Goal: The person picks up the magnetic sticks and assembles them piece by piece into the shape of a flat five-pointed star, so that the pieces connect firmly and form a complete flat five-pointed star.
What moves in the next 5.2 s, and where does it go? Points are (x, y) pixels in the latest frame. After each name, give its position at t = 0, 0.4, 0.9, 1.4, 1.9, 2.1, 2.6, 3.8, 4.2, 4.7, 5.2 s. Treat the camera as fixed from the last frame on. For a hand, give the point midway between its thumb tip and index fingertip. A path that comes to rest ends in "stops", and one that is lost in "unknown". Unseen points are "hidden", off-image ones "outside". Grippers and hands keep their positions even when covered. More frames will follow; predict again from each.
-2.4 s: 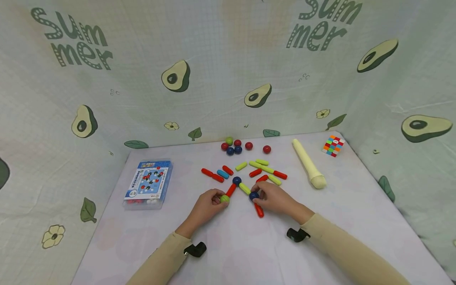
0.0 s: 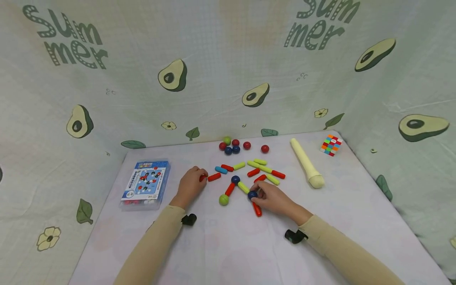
red magnetic stick: (202, 177) (199, 177) (204, 194) (210, 199) (215, 206) (217, 209) (219, 212) (221, 212) (221, 212) (221, 209) (222, 207)
left hand: (206, 179) (203, 180) (208, 192) (212, 198) (216, 206) (218, 208) (220, 211) (222, 204) (225, 200) (224, 197) (224, 195)

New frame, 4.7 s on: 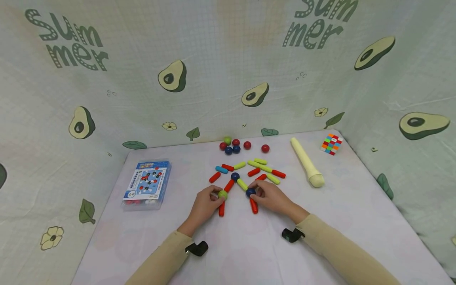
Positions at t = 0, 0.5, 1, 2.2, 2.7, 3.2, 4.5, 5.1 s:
red magnetic ball: (265, 148) (265, 148) (265, 148) (266, 151) (259, 161) (245, 187) (224, 217) (223, 217)
right hand: (251, 195) (250, 192) (258, 171) (268, 151) (260, 162) (246, 190) (225, 223) (225, 222)

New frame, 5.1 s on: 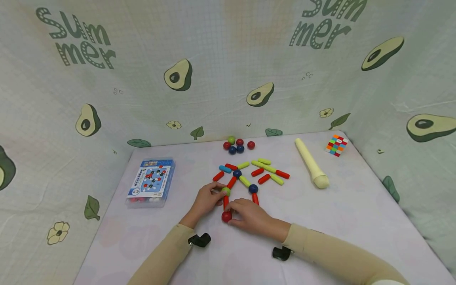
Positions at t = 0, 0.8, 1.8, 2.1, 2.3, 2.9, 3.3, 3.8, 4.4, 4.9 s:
left hand: (227, 192) (228, 192) (227, 192) (227, 192) (223, 185) (224, 164) (229, 153) (232, 149) (234, 151) (233, 153)
right hand: (228, 222) (243, 202) (254, 191) stops

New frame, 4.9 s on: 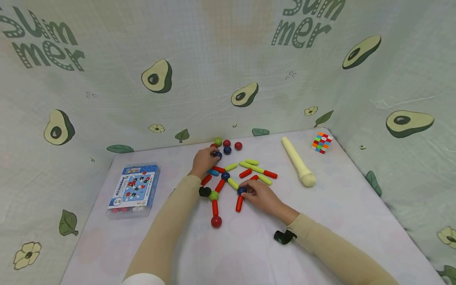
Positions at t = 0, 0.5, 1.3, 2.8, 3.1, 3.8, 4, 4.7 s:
dark blue magnetic ball: (217, 155) (217, 159) (219, 169) (229, 207) (230, 209) stops
left hand: (219, 155) (219, 158) (220, 170) (232, 210) (233, 212) (234, 214) (234, 214) (221, 198)

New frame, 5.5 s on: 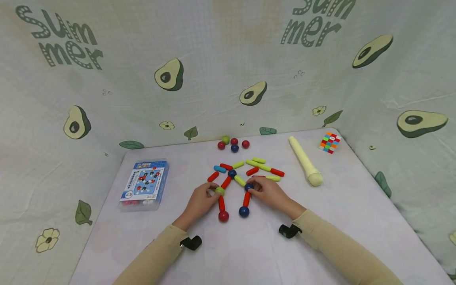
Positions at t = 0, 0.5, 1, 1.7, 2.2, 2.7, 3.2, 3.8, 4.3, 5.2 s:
lime green magnetic stick: (274, 178) (274, 178) (273, 179) (272, 179) (273, 180) (274, 186) (255, 196) (240, 210) (239, 214) (238, 214)
right hand: (249, 189) (252, 187) (265, 181) (270, 182) (271, 182) (274, 189) (255, 201) (240, 214) (239, 218) (260, 188)

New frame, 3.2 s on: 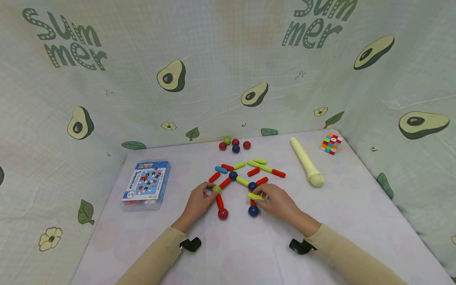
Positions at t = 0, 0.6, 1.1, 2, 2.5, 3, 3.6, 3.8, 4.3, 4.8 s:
dark blue magnetic ball: (254, 211) (254, 211) (254, 211) (254, 211) (254, 211) (254, 211) (254, 211) (250, 216) (245, 216) (245, 215)
lime green magnetic stick: (256, 196) (241, 210) (240, 214) (239, 214) (239, 214) (239, 214) (239, 214) (237, 217) (231, 218) (231, 217)
red magnetic stick: (261, 181) (261, 181) (261, 181) (261, 184) (262, 185) (272, 182) stops
left hand: (217, 191) (218, 199) (229, 219) (228, 218) (228, 218) (228, 218) (216, 202) (214, 196) stops
right hand: (256, 202) (241, 214) (240, 218) (261, 188) (259, 189) (267, 185) (252, 192) (250, 192) (245, 193) (245, 192)

